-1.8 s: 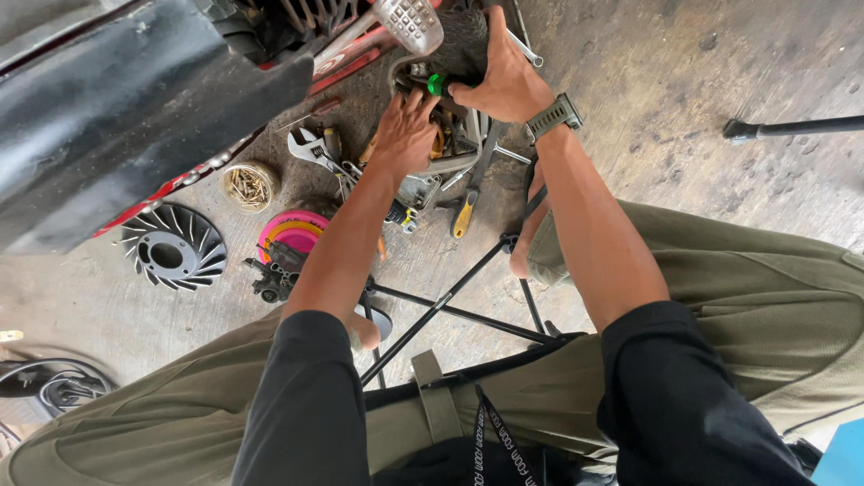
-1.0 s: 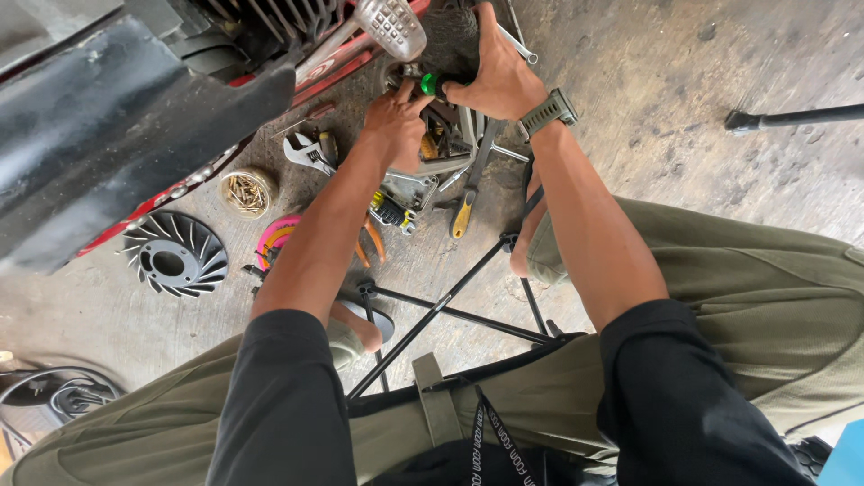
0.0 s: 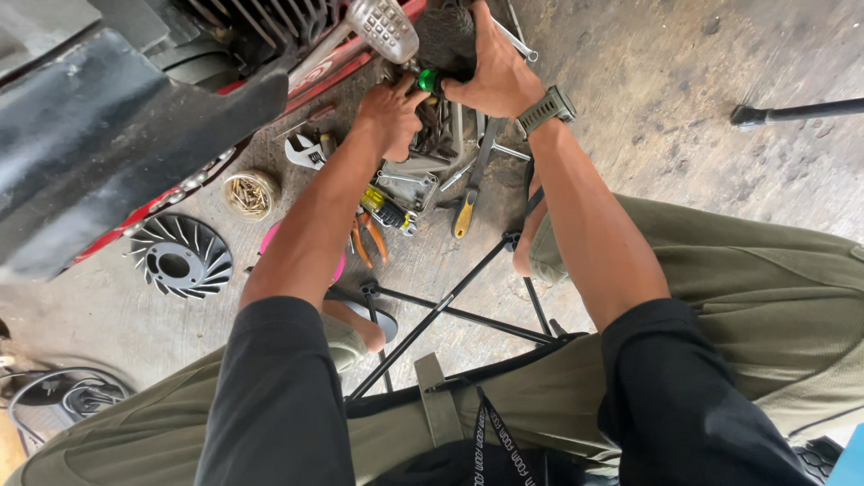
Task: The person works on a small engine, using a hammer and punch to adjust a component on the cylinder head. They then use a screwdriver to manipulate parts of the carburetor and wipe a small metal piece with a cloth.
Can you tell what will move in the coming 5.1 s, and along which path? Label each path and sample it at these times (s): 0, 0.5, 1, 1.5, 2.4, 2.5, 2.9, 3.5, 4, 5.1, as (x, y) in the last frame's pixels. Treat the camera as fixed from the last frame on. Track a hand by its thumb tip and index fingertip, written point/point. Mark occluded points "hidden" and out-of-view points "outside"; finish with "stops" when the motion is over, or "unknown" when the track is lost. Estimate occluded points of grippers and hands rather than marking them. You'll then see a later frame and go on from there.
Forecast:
dark gray cloth: (450, 38) (438, 41) (420, 63) (420, 74) (434, 73) (430, 75) (430, 72) (449, 58) (449, 65) (449, 65)
left hand: (377, 139)/(402, 134) (418, 165)/(384, 143) (416, 148)/(398, 138) (419, 125)/(380, 137) (424, 121)/(384, 122) (424, 119)/(384, 120) (429, 121)/(384, 121) (425, 126)/(375, 131) (421, 122)/(374, 126) (420, 122)/(375, 121)
right hand: (440, 74)/outside (437, 76)/outside (432, 80)/(442, 1) (437, 78)/(445, 48) (437, 74)/(442, 33) (437, 74)/(441, 40) (439, 71)/(444, 35) (484, 37)/(487, 18) (538, 88)/(524, 79) (416, 190)/(409, 134)

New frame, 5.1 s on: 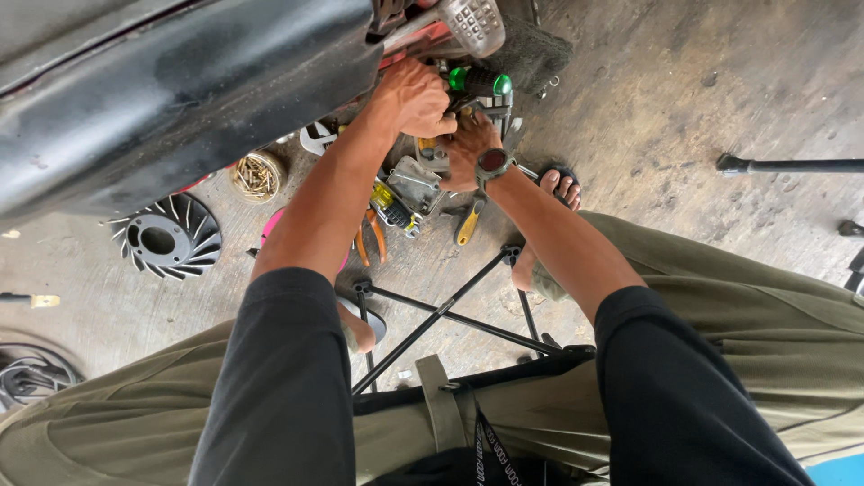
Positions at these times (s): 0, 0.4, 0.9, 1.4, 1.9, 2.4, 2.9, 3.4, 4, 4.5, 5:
green and black screwdriver: (468, 80) (469, 77) (469, 75) (468, 81) (470, 82) (479, 93) (479, 126) stops
short dark metal bit: hidden hidden hidden hidden hidden hidden hidden (487, 175) (547, 325) (562, 376) (651, 167)
thin metal pin: hidden hidden hidden hidden hidden hidden hidden hidden (433, 449) (449, 402) (416, 167)
left hand: (456, 120)/(411, 113) (458, 120)/(411, 114) (458, 119)/(412, 115) (455, 119)/(410, 116) (453, 122)/(412, 120) (450, 135)/(422, 122) (442, 128)/(448, 124) (469, 183)/(480, 159) (389, 439)/(413, 456) (416, 396)/(420, 398) (426, 177)/(425, 172)
right hand: (439, 187)/(437, 132) (433, 179)/(443, 156) (431, 178)/(443, 165) (426, 171)/(431, 146) (448, 184)/(456, 175) (470, 171)/(451, 156) (499, 152)/(485, 149) (511, 184)/(492, 164) (565, 327)/(538, 277) (576, 380)/(548, 329) (664, 166)/(672, 132)

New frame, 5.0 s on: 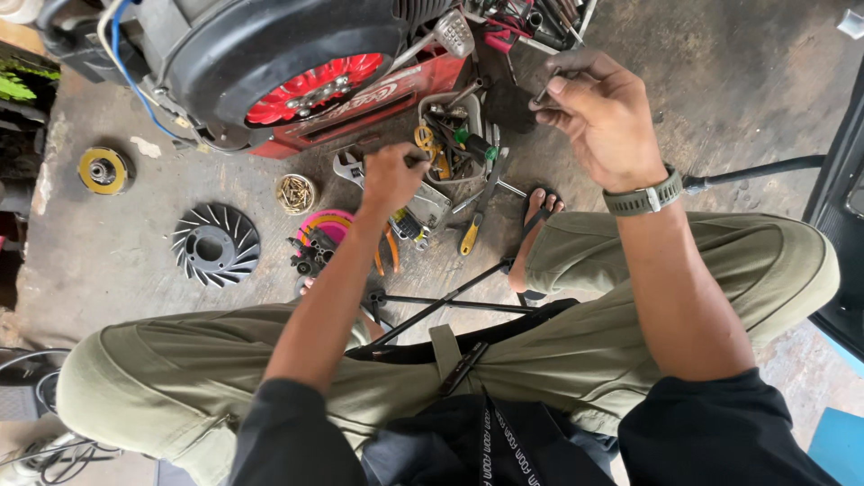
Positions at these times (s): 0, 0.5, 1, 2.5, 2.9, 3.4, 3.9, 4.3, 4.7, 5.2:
dark gray cloth: (508, 103) (508, 103) (506, 111) (449, 217) (450, 229) (439, 229) (378, 220) (449, 248) stops
short dark metal bit: (547, 89) (520, 92) hidden hidden hidden hidden (511, 212) hidden hidden hidden
thin metal pin: (420, 159) (447, 158) hidden hidden hidden hidden hidden hidden hidden hidden
left hand: (427, 166)/(427, 164) (453, 165)/(445, 156) (477, 142)/(476, 142) (426, 204)/(434, 226) (423, 218)/(430, 226) (412, 208)/(420, 233) (335, 218)/(380, 185) (415, 248)/(434, 219) (421, 238)/(429, 247) (419, 229)/(447, 236)
right hand: (553, 87)/(552, 66) (530, 93)/(528, 82) (518, 117)/(524, 115) (469, 196)/(464, 208) (461, 211)/(464, 228) (455, 214)/(463, 239) (520, 198)/(498, 213) (467, 227)/(461, 234) (463, 222)/(447, 241) (463, 213)/(455, 240)

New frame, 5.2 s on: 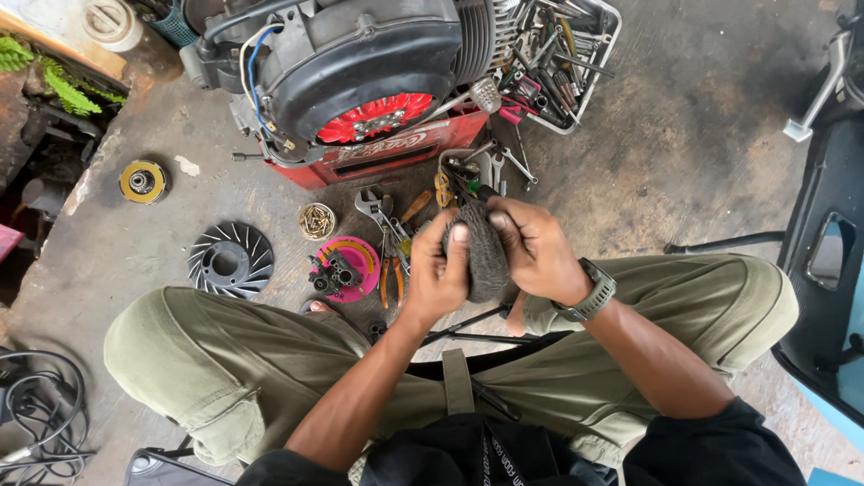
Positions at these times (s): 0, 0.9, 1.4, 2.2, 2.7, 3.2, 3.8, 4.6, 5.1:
dark gray cloth: (482, 248) (470, 244) (467, 251) (470, 254) (464, 251) (463, 248) (428, 227) (475, 217) (483, 179)
short dark metal bit: hidden hidden hidden hidden hidden hidden (473, 227) (565, 151) (582, 131)
left hand: (456, 227)/(477, 238) (452, 227)/(448, 227) (442, 231)/(453, 237) (454, 233)/(457, 241) (442, 225)/(453, 233) (441, 224)/(455, 229) (411, 202)/(436, 209) (466, 194)/(452, 197) (473, 182)/(466, 179)
right hand: (497, 213)/(487, 237) (480, 223)/(480, 231) (480, 213)/(482, 249) (487, 211)/(500, 256) (480, 228)/(488, 238) (482, 222)/(493, 249) (486, 222)/(480, 221) (569, 161)/(556, 151) (583, 136)/(573, 132)

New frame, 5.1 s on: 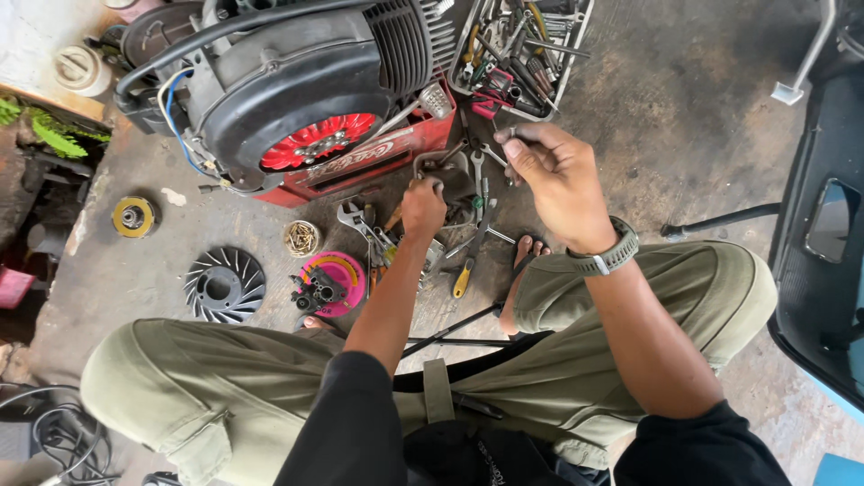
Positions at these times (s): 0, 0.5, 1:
dark gray cloth: (452, 182) (437, 186) (411, 193)
left hand: (442, 186)/(435, 184) (382, 179)/(446, 190) (364, 212)/(426, 194)
right hand: (510, 142)/(501, 138) (461, 206)/(436, 200) (388, 261)/(385, 251)

